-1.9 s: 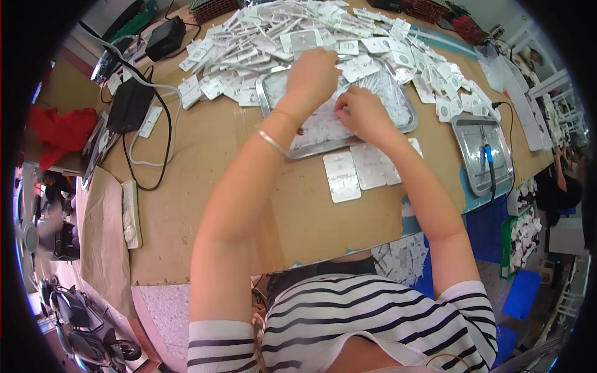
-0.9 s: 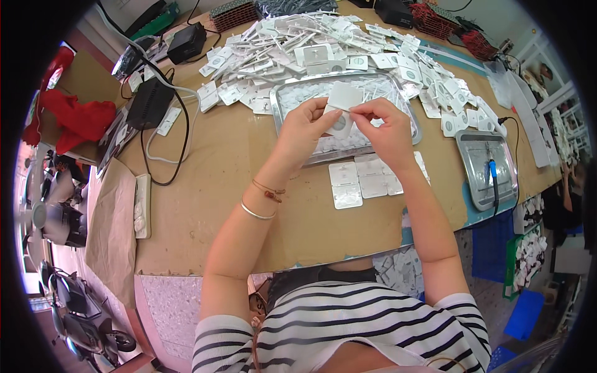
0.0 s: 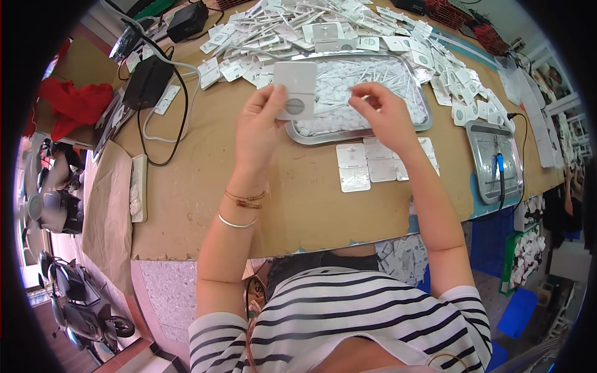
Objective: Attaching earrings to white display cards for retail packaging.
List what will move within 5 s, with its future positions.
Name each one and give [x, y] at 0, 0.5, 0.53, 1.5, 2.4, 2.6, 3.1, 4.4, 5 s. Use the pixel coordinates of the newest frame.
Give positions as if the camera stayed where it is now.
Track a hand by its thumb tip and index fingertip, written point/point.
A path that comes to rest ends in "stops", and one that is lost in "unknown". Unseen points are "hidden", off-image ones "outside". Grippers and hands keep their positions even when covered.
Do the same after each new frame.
white display card: [295, 90] [263, 100] [263, 100] [309, 121] [316, 124] [323, 171] [331, 237] [316, 166] [318, 168]
left hand: [280, 87]/[291, 87] [249, 99]/[261, 95] [250, 99]/[262, 95] [287, 103]/[330, 120] [323, 127]/[323, 125] [332, 174]/[329, 170] [327, 229]/[324, 226] [320, 183]/[317, 163] [272, 77]/[259, 65]
right hand: [353, 102]/[352, 97] [327, 118]/[329, 115] [327, 118]/[329, 115] [334, 114]/[332, 111] [336, 118]/[333, 98] [346, 168]/[345, 141] [352, 226]/[348, 200] [334, 180]/[332, 160] [340, 151]/[340, 133]

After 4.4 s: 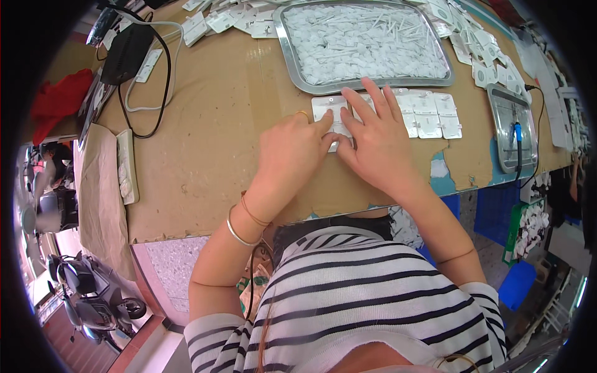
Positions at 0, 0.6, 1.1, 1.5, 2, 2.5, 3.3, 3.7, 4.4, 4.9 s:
white display card: hidden hidden [237, 18] [247, 31] [307, 54] [312, 64] [319, 71] [277, 64] [280, 66] [276, 73]
left hand: [332, 139]/[328, 116] [270, 24]/[254, 13] [253, 30]/[235, 30] [235, 37]/[243, 33] [312, 68]/[301, 51] [299, 62]/[310, 59] [308, 79]/[306, 75] [274, 65]/[281, 68] [274, 62]/[285, 66] [260, 66]/[308, 65]
right hand: [348, 135]/[346, 113] [358, 103]/[357, 82] [366, 44]/[364, 31] [352, 29]/[349, 23] [340, 61]/[335, 55] [333, 61]/[347, 62] [331, 79]/[335, 85] [332, 20]/[332, 13] [354, 6]/[334, 7] [330, 57]/[319, 45]

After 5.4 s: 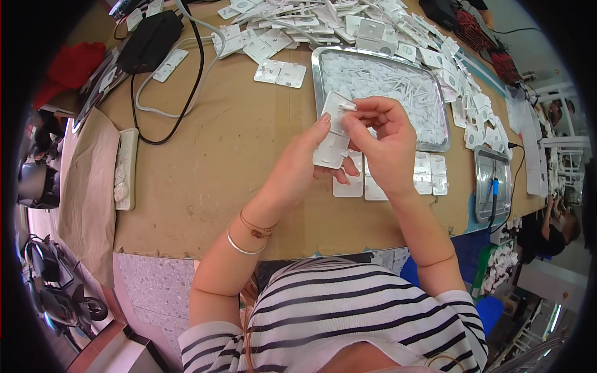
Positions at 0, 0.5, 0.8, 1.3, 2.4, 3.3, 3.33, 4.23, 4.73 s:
white display card: [334, 131] [337, 135] [332, 146] [315, 176] stops
white display card: [280, 73] [280, 73] [280, 73] [284, 74] [344, 116] [295, 108] [295, 106] [316, 115] [322, 122]
left hand: [321, 114]/[355, 133] [331, 130]/[347, 155] [318, 139]/[317, 147] [297, 89]/[274, 69] [343, 125]/[345, 114] [296, 101]/[301, 94] [295, 102]/[300, 94] [315, 109]/[320, 101] [331, 122]/[327, 108]
right hand: [348, 121]/[357, 104] [345, 123]/[359, 98] [342, 139]/[344, 120] [374, 109]/[372, 101] [356, 128]/[356, 121] [363, 88]/[354, 79] [364, 83]/[357, 75] [341, 107]/[339, 96] [342, 110]/[340, 106]

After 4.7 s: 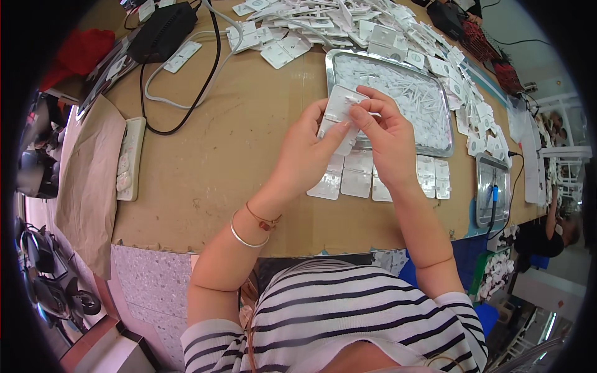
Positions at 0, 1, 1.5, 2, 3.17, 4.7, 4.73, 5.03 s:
white display card: [327, 178] [327, 178] [338, 159] [341, 168] stops
white display card: [341, 119] [296, 159] [314, 137] [303, 144] stops
white display card: [285, 50] [285, 50] [285, 50] [289, 45] [375, 128] [336, 106] [337, 106] [335, 115]
left hand: [345, 122]/[341, 109] [286, 156]/[267, 161] [336, 184]/[330, 131] [288, 60]/[280, 48] [367, 134]/[364, 129] [328, 106]/[326, 112] [328, 106]/[327, 112] [332, 106]/[334, 113]
right hand: [356, 111]/[354, 107] [337, 164]/[341, 137] [342, 175]/[363, 127] [370, 117]/[383, 91] [380, 141]/[376, 132] [382, 84]/[386, 82] [384, 83]/[387, 81] [399, 93]/[389, 83]

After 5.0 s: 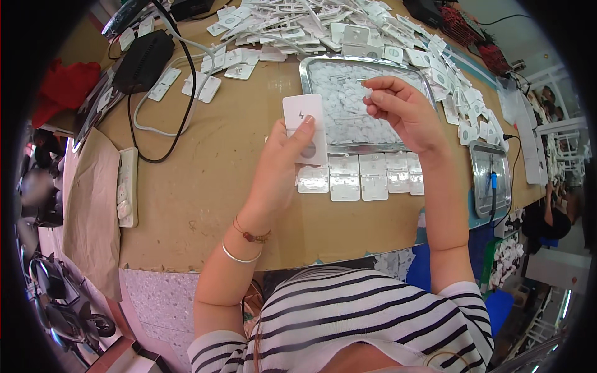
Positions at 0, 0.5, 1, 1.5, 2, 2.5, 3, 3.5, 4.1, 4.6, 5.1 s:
white display card: [305, 129] [312, 134] [325, 142] [306, 159] [243, 167] stops
white display card: [201, 87] [201, 87] [201, 87] [201, 87] [201, 87] [202, 79] [262, 90] [319, 121] [334, 134] [333, 136] [330, 131]
left hand: [307, 118]/[313, 123] [297, 118]/[335, 123] [312, 125]/[347, 145] [297, 146]/[298, 154] [241, 152]/[231, 175] [232, 77]/[205, 66] [252, 101]/[238, 77] [313, 125]/[303, 111] [325, 131]/[325, 126] stops
right hand: [377, 94]/[366, 85] [361, 123]/[356, 111] [338, 131]/[343, 124] [332, 147]/[331, 133] [339, 151]/[332, 141] [354, 129]/[351, 119] [352, 84]/[351, 80] [367, 101]/[366, 95] [341, 134]/[355, 129] [339, 137]/[350, 150] [343, 143]/[353, 139]

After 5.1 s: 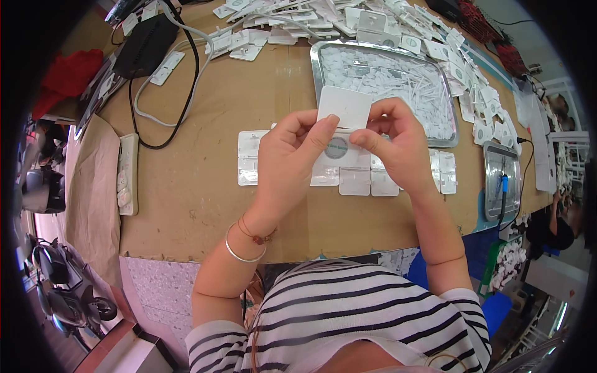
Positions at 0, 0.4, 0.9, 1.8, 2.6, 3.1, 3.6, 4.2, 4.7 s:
white display card: [340, 123] [335, 122] [345, 119] [346, 124] [332, 115] [297, 102] [325, 135] [328, 147] [475, 171]
left hand: [330, 121]/[332, 119] [323, 118]/[328, 119] [341, 137]/[334, 113] [334, 132]/[332, 118] [319, 122]/[319, 118] [286, 100]/[295, 101] [332, 136]/[353, 135] [335, 152]/[351, 154] [357, 160]/[351, 156]
right hand: [353, 135]/[364, 131] [359, 138]/[365, 123] [363, 129]/[361, 128] [362, 131]/[355, 130] [365, 108]/[359, 107] [365, 61]/[367, 57] [348, 130]/[350, 111] [341, 132]/[347, 108] [476, 158]/[480, 147]

